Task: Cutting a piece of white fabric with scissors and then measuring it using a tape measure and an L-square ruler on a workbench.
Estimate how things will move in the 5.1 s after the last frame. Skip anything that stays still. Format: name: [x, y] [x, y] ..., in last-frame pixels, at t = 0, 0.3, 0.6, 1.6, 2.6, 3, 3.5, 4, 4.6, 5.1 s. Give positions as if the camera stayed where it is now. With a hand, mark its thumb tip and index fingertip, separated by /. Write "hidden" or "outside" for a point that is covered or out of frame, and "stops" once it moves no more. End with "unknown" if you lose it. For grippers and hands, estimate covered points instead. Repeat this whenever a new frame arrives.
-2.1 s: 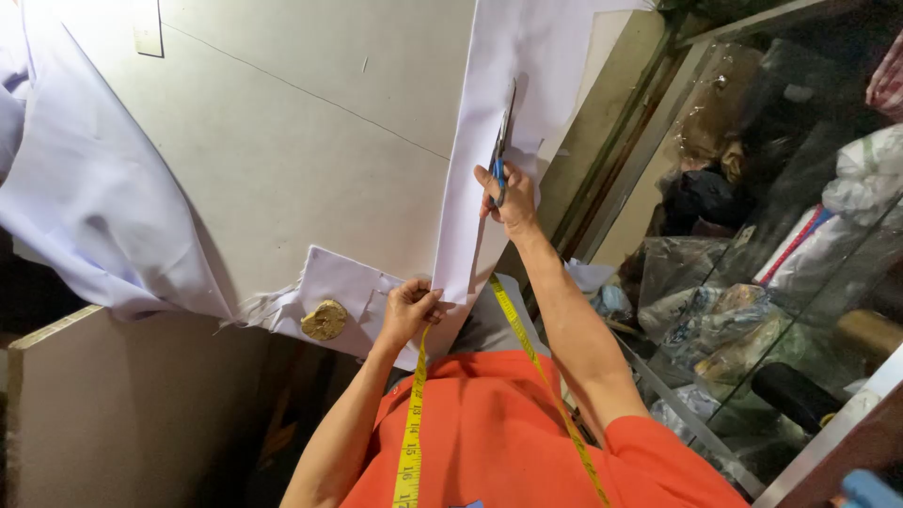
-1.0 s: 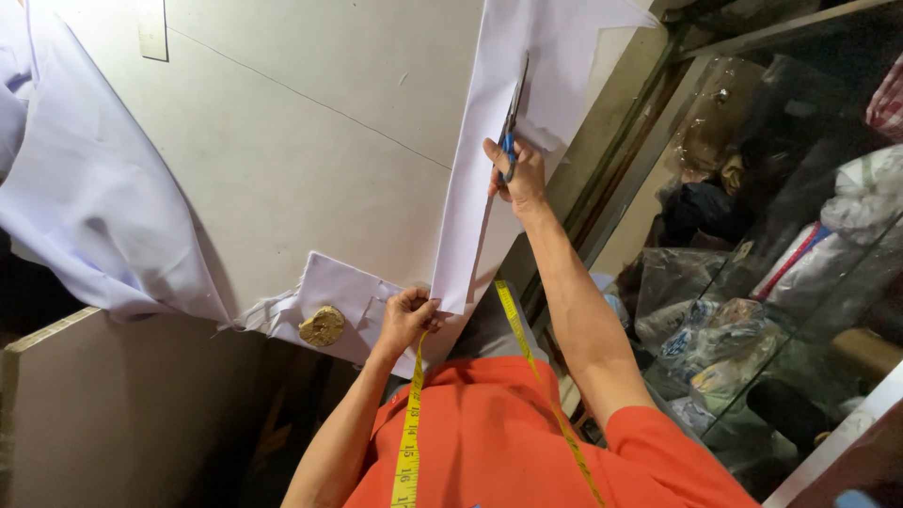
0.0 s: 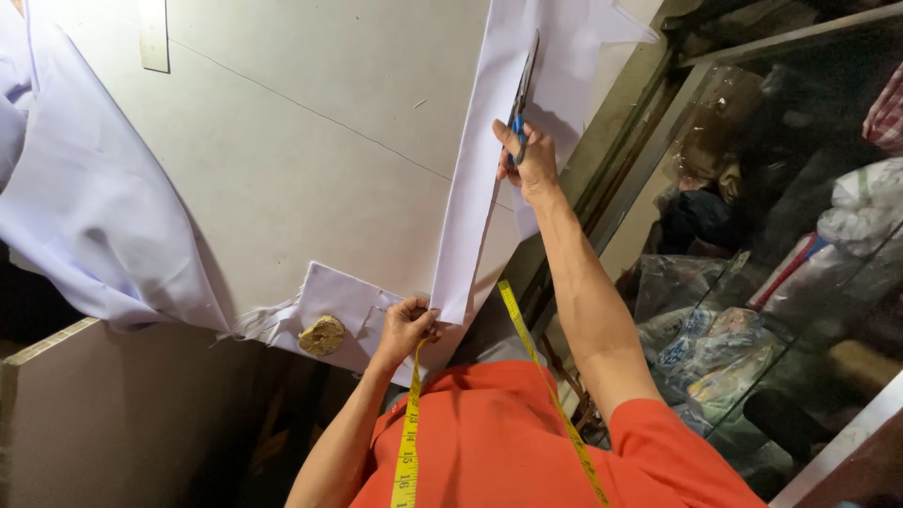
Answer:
blue-handled scissors: [519, 110] [520, 100] [522, 91] [490, 192] [493, 179] [496, 171] [493, 167] [497, 149] [501, 132] [507, 116]
long white fabric strip: [481, 144] [480, 143] [480, 138] [463, 177] [475, 157] [479, 147] [479, 146] [479, 140] [481, 135] [480, 131]
wide white fabric offcut: [571, 71] [571, 71] [571, 71] [547, 84] [564, 24] stops
left hand: [440, 312]/[438, 309] [441, 312]/[438, 309] [440, 313]/[438, 309] [404, 386]/[402, 383] [479, 154]/[477, 111] stops
right hand: [492, 119]/[507, 143] [490, 112]/[505, 135] [495, 97]/[508, 123] [466, 211]/[474, 218] [465, 202]/[479, 211] [470, 190]/[480, 200] [463, 188]/[479, 197] [468, 169]/[482, 181] [472, 155]/[486, 168] [477, 137]/[490, 150]

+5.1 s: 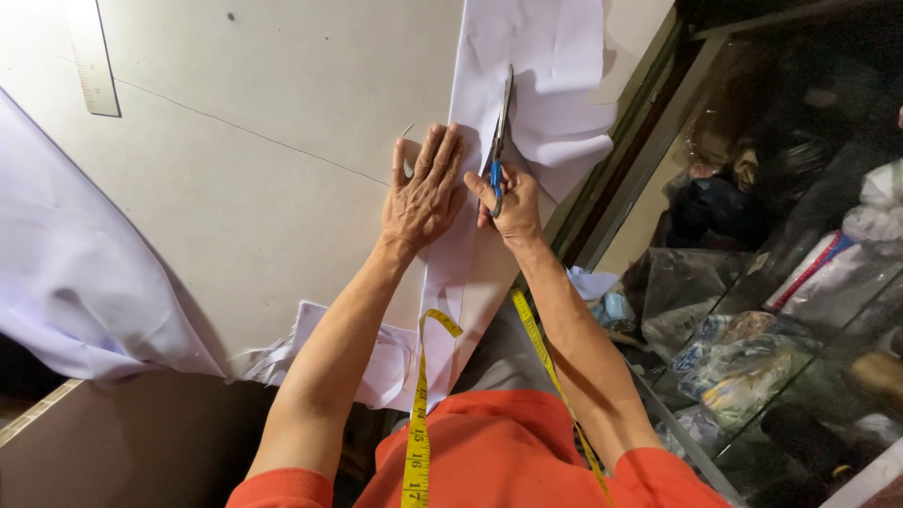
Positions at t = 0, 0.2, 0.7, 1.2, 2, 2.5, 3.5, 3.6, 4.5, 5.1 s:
blue-handled scissors: [498, 150] [500, 147] [502, 136] [506, 114] [515, 73] [517, 60] [523, 23] [523, 19] [526, 6] outside
long white fabric strip: [468, 169] [469, 167] [467, 167] [470, 166] [472, 161] [471, 134] [471, 122] stops
left hand: [462, 190]/[463, 143] [463, 190]/[462, 143] [463, 189]/[462, 144] [465, 186]/[465, 143] [463, 187]/[465, 143] outside outside outside stops
right hand: [465, 175]/[481, 187] [468, 174]/[484, 186] [472, 162]/[488, 173] [473, 138]/[489, 155] [482, 91]/[497, 118] [483, 91]/[502, 113] [488, 53]/[507, 72] [487, 50]/[512, 74] [490, 36]/[513, 57] outside/[528, 34]

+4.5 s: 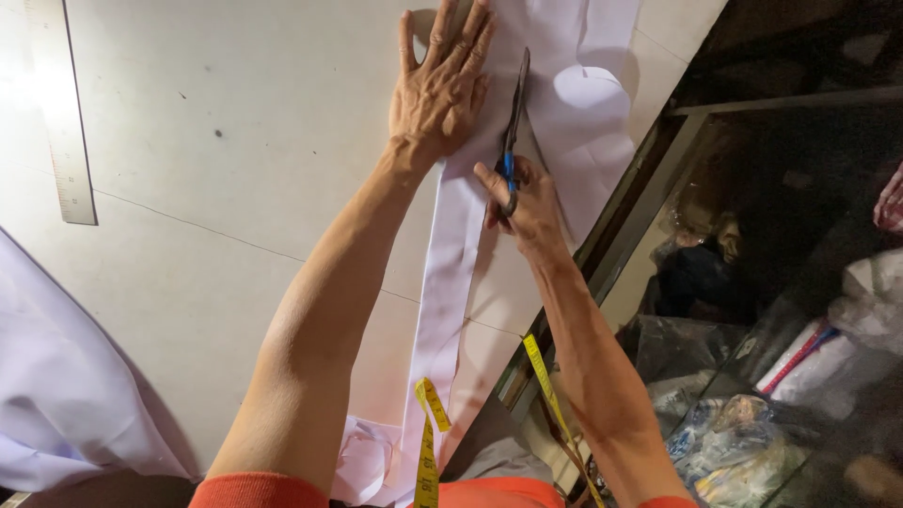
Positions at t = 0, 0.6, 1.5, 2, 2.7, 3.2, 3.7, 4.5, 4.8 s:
blue-handled scissors: [509, 141] [516, 113] [517, 100] [519, 81] [521, 59] [521, 44] [527, 21] outside outside
left hand: [484, 72]/[492, 16] [482, 75]/[493, 14] outside outside outside outside outside outside outside
right hand: [474, 166]/[497, 185] [479, 138]/[512, 165] [478, 133]/[513, 153] [482, 111]/[508, 136] [485, 91]/[510, 114] [483, 76]/[508, 99] [487, 56]/[509, 79] [494, 17]/[521, 47] [493, 16]/[521, 44]

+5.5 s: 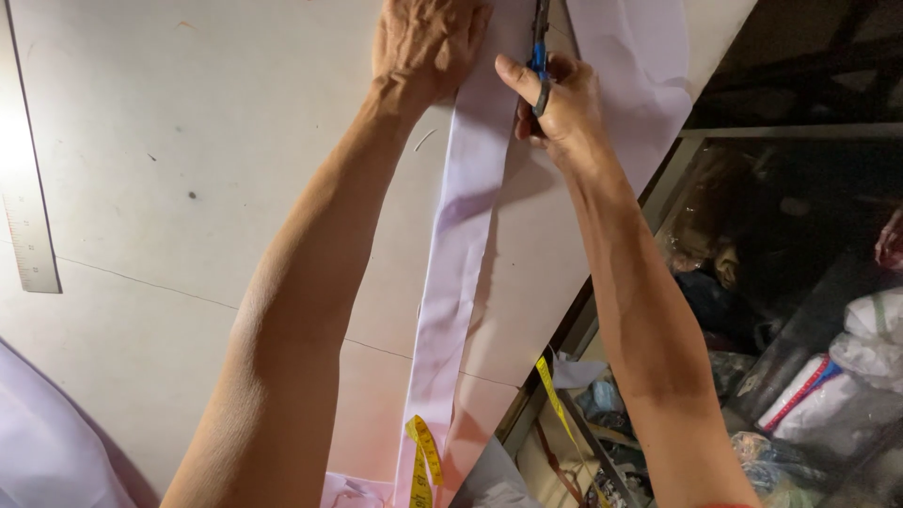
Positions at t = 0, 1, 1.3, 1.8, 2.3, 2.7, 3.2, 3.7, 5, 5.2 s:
blue-handled scissors: [540, 40] [547, 24] [557, 23] [569, 12] [645, 131] [612, 383] [554, 345] [530, 370] [687, 40] [686, 39]
long white fabric strip: hidden [450, 291] [451, 293] [448, 290] [447, 277] [448, 311] [448, 311] [448, 311] [466, 261] [464, 263]
long white fabric strip: hidden hidden hidden hidden hidden [567, 285] [575, 308] [562, 372] [487, 433] [490, 435]
right hand: [495, 59]/[534, 90] [501, 34]/[535, 58] [514, 32]/[542, 66] [525, 16]/[572, 46] [596, 153]/[610, 170] [581, 395]/[599, 410] [527, 358]/[540, 362] [502, 403]/[513, 395] [657, 127]/[731, 38] [653, 126]/[702, 92]

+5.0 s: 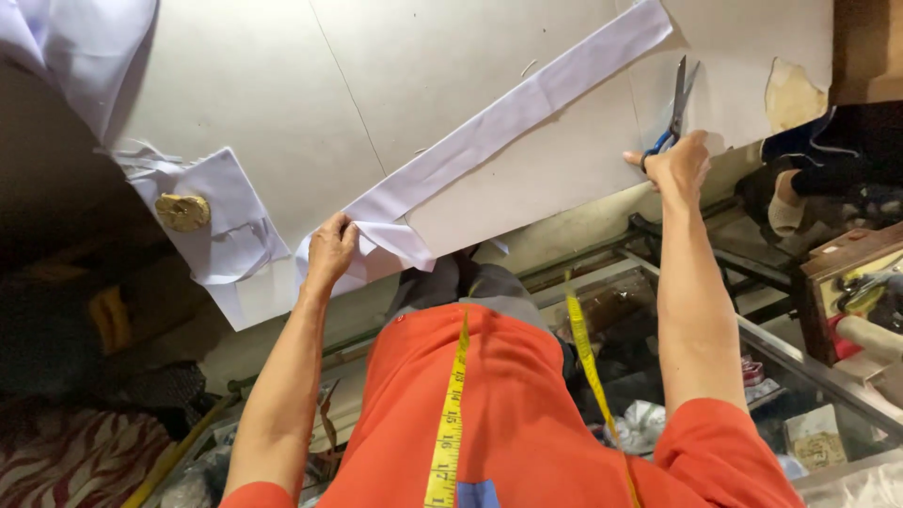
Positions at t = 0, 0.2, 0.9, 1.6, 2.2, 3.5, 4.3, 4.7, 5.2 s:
long white fabric strip: [473, 147] [472, 147] [488, 148] [529, 101] [463, 127] stops
long white fabric strip: [399, 244] [400, 247] [395, 234] [439, 192] [492, 173] [474, 236] [532, 124] [514, 97] [509, 91]
left hand: [354, 227]/[354, 228] [356, 228]/[358, 229] [356, 213]/[353, 216] [422, 135]/[412, 144] [470, 140]/[464, 142] [390, 250]/[390, 258] [342, 224]/[337, 225] [316, 209]/[314, 210] [309, 194]/[303, 193]
right hand: [627, 160]/[690, 145] [626, 159]/[660, 162] [637, 133]/[651, 138] outside [506, 150]/[496, 149] [552, 244]/[553, 231] outside outside outside

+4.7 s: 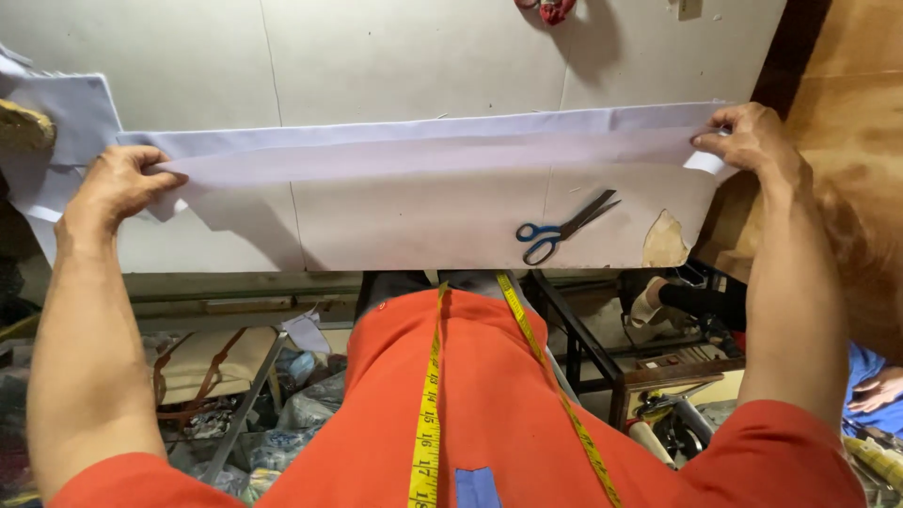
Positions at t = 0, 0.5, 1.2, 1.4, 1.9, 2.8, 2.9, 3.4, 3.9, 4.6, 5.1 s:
long white fabric strip: [402, 133] [402, 133] [405, 151] [422, 151] [398, 144] [469, 136] [469, 137] [473, 138] [522, 129] [509, 145] [508, 149]
long white fabric strip: [430, 155] [432, 145] [414, 141] [436, 147] [409, 150] [445, 159] [445, 161] [457, 169] [509, 153] stops
left hand: [180, 180]/[179, 180] [182, 154]/[176, 150] [191, 147]/[173, 126] [188, 152]/[187, 146] [149, 193]/[146, 178] [337, 205]/[325, 185] [346, 210]/[335, 190] [425, 204]/[456, 222] [373, 146]/[392, 146] [367, 144]/[380, 136] [378, 168]/[356, 173]
right hand: [694, 142]/[702, 140] [695, 128]/[707, 114] [636, 121]/[660, 109] [512, 169]/[543, 133] [311, 267]/[310, 183] [510, 163]/[510, 173] [522, 157]/[517, 170] [507, 164]/[540, 144] [594, 167]/[614, 151] [631, 152]/[640, 156] [581, 216]/[619, 212]

